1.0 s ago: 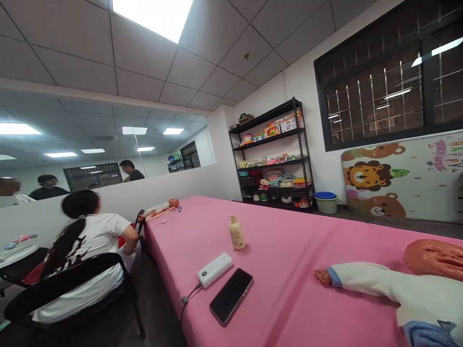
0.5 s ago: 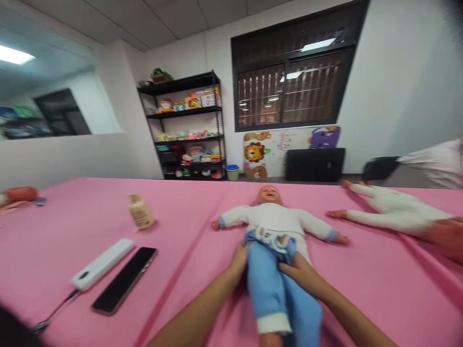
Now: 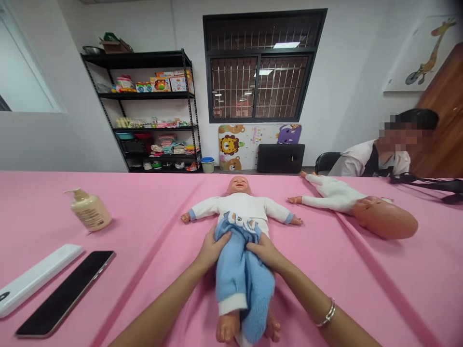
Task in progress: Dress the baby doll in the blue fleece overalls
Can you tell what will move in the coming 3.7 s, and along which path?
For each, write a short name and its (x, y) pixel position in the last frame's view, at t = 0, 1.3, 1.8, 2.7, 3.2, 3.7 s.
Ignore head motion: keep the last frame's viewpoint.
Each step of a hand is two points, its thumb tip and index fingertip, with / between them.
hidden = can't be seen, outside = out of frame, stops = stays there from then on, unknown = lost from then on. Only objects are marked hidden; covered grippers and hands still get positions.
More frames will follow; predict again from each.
blue fleece overalls: (242, 270) (244, 262) (256, 278) (253, 283) (255, 271) (255, 262)
left hand: (231, 232)/(229, 223) (236, 273)/(250, 254) (233, 287)/(246, 279) (247, 240)/(257, 236) (252, 235)/(255, 235) (254, 221)/(255, 207)
right hand: (248, 245)/(241, 228) (266, 245)/(259, 243) (285, 231)/(268, 219) (267, 232)/(249, 227) (263, 236)/(263, 236) (276, 233)/(274, 230)

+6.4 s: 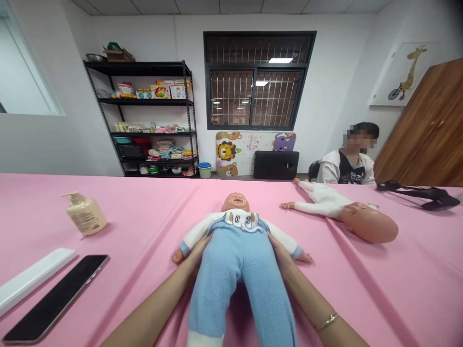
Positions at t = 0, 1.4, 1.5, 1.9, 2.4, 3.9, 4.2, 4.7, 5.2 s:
baby doll in white top with blue cuffs: (239, 243) (242, 252) (242, 253) (238, 259) (238, 263) (242, 257) (241, 255) stops
blue fleece overalls: (240, 270) (244, 277) (244, 277) (242, 287) (241, 292) (248, 286) (245, 283) (245, 288) (244, 286)

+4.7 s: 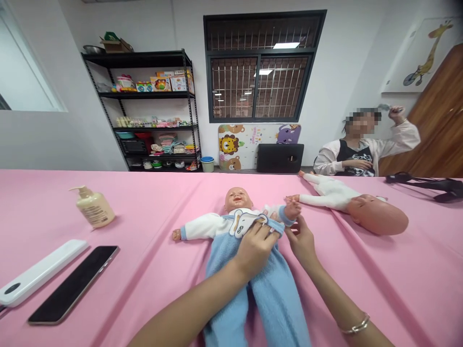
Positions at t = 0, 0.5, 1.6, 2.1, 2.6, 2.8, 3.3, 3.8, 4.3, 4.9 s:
blue fleece overalls: (250, 278) (249, 276) (246, 272) (248, 270) (248, 271) (247, 269) (241, 269) (239, 270) (244, 268) (242, 263)
left hand: (274, 238)/(283, 228) (268, 230)/(270, 226) (266, 242)/(274, 218) (286, 256)/(289, 256) (278, 244)/(288, 238) (245, 216)/(240, 213) (227, 214)/(222, 206) (217, 233)/(211, 244) (209, 219)/(211, 221) (219, 214)/(226, 214)
right hand: (282, 225)/(286, 213) (269, 233)/(269, 218) (277, 225)/(272, 229) (263, 209)/(262, 207) (255, 217)/(250, 214) (260, 226)/(254, 214) (267, 230)/(266, 224) (267, 249)/(277, 262) (275, 228)/(274, 239) (270, 233)/(273, 243)

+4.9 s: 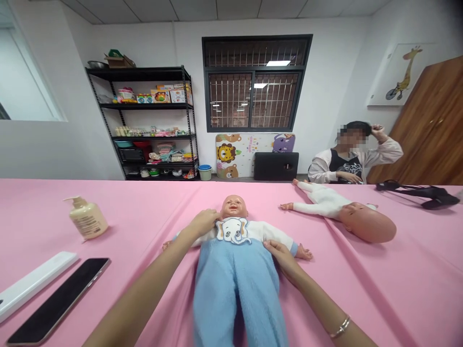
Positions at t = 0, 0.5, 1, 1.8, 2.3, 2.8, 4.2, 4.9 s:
baby doll in white top with blue cuffs: (235, 255) (234, 254) (237, 252) (236, 257) (235, 244) (230, 234) stops
blue fleece overalls: (236, 275) (235, 274) (236, 272) (236, 280) (236, 264) (231, 250) (230, 252) (232, 254)
left hand: (214, 223)/(221, 223) (210, 228)/(212, 230) unknown
right hand: (264, 242)/(268, 253) (262, 243)/(264, 252) (260, 248)/(260, 256) (267, 264)/(264, 264) (258, 239)/(255, 237) (208, 288)/(213, 283) (223, 269)/(226, 268) (225, 314)/(225, 316)

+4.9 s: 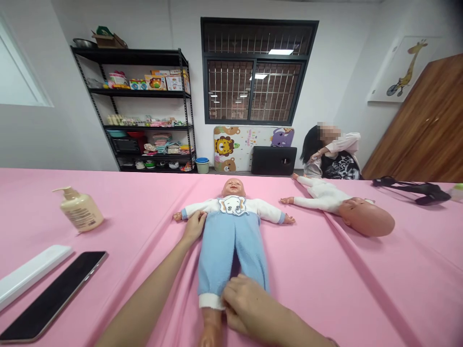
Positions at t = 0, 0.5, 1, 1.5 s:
left hand: (207, 213)/(207, 217) (210, 213)/(207, 218) (213, 216)/(213, 217) (217, 215)/(217, 208)
right hand: (229, 306)/(229, 308) (257, 225)/(257, 223) (264, 225)/(265, 223) (261, 223)/(260, 215)

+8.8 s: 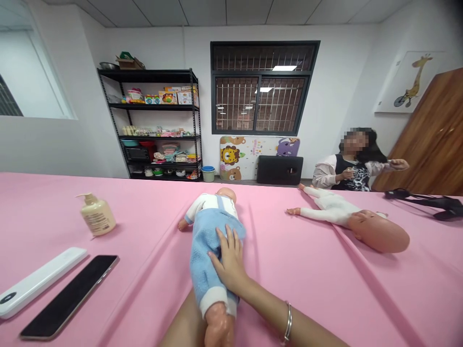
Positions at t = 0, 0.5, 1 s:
baby doll in white top with blue cuffs: (216, 231) (221, 232) (245, 232)
blue fleece overalls: (216, 253) (222, 258) (249, 256)
right hand: (211, 252)/(217, 229) (213, 220)/(221, 204) (243, 213)/(249, 197)

